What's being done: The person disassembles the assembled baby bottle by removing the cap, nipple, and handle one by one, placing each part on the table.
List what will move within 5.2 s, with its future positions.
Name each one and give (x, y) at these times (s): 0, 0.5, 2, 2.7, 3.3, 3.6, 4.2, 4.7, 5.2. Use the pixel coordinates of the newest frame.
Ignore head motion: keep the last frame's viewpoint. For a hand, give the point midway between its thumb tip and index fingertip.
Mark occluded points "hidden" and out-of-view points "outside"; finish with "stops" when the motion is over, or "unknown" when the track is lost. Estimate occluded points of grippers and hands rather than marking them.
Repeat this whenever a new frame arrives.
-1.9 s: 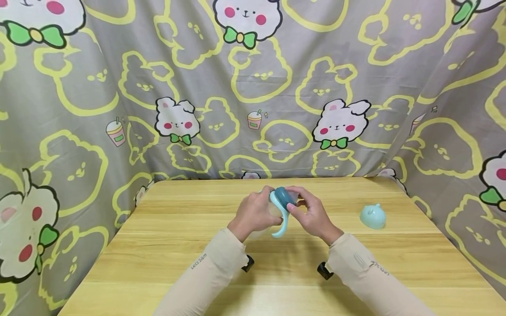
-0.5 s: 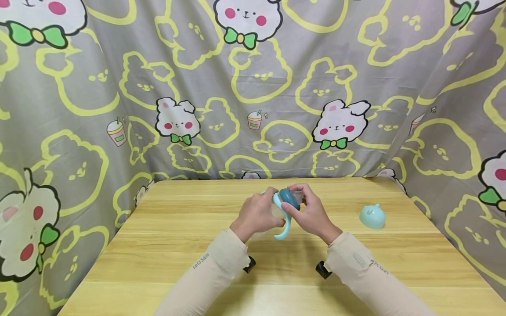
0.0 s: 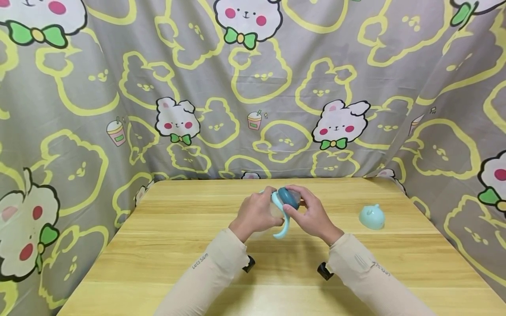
dark teal collar with clear nipple: (289, 197) (288, 199) (293, 195) (297, 194) (301, 195) (304, 195) (309, 196) (313, 198) (317, 200)
right hand: (286, 198) (285, 200) (290, 194) (294, 194) (297, 194) (300, 193) (303, 195) (306, 195) (309, 197)

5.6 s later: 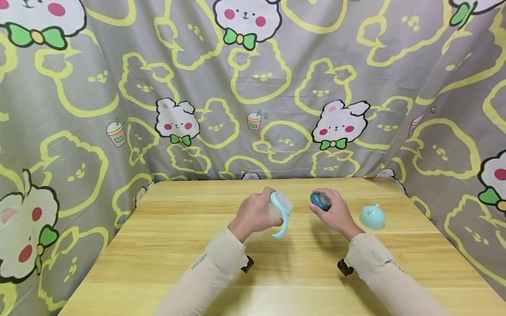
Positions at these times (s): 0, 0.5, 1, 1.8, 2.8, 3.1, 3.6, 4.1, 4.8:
dark teal collar with clear nipple: (320, 201) (323, 203) (325, 205) (328, 209) (333, 213) (335, 213) (336, 215) stops
right hand: (313, 199) (316, 202) (318, 205) (323, 208) (328, 213) (330, 215) (331, 217) stops

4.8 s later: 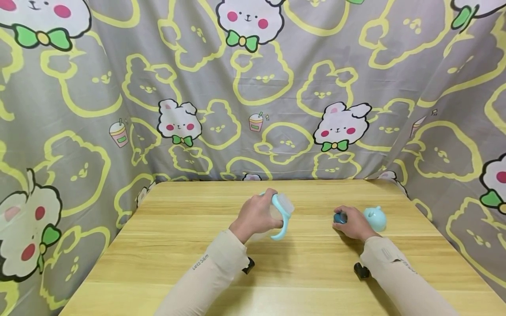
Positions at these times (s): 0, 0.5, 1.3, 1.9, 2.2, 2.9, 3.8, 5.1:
light blue bottle handle ring: (281, 208) (282, 208) (282, 208) (280, 205) (279, 202) (275, 198) (274, 195) (272, 194)
left hand: (280, 209) (280, 210) (280, 209) (275, 208) (275, 206) (273, 202) stops
right hand: (335, 220) (336, 219) (334, 209) (324, 201) (313, 204) (289, 218) (282, 220) (283, 217)

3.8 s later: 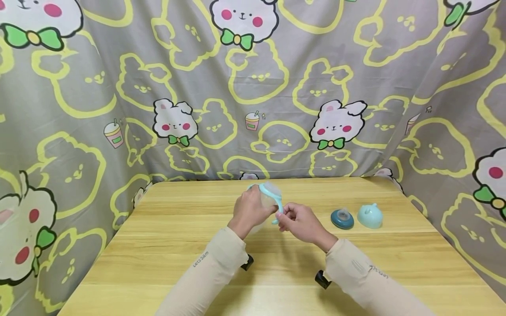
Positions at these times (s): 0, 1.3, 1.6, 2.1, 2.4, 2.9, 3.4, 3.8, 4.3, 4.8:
light blue bottle handle ring: (270, 194) (269, 193) (269, 192) (270, 192) (270, 190) (271, 190) (270, 187) (273, 182) (275, 183) (279, 181)
right hand: (278, 219) (279, 216) (281, 215) (283, 215) (285, 214) (286, 212) (286, 211) (287, 209) (289, 208) (293, 206)

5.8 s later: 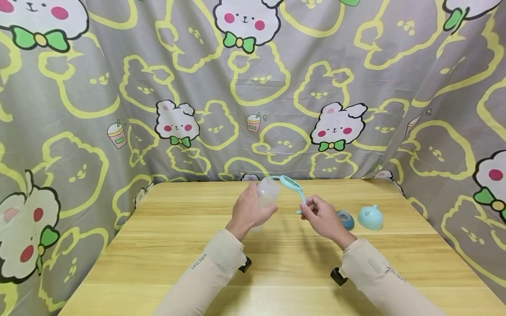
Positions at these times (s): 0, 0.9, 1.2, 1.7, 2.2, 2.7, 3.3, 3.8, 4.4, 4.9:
light blue bottle handle ring: (290, 183) (298, 188) (300, 190) (301, 195) (303, 197) (304, 200) stops
right hand: (302, 208) (309, 211) (311, 212) (313, 216) (315, 217) (317, 220) stops

